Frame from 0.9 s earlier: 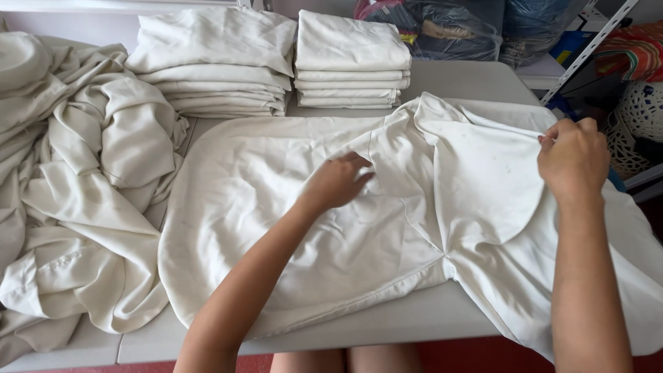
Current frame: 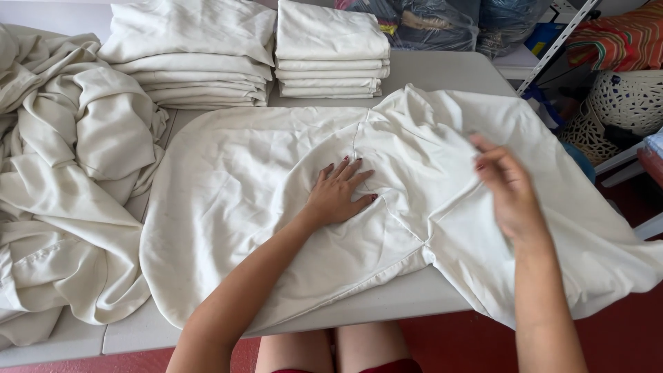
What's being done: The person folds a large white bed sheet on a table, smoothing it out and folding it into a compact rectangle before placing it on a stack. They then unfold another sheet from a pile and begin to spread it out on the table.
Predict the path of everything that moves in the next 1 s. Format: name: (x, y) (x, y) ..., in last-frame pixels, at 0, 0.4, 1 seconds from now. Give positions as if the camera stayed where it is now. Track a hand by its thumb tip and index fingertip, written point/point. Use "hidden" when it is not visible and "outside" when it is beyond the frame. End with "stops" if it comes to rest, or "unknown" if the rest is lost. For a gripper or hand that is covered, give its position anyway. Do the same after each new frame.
left hand: (375, 196)/(372, 173) (361, 167)/(362, 162) (299, 144)/(282, 126)
right hand: (477, 167)/(474, 168) (406, 186)/(404, 179) (387, 135)/(398, 122)

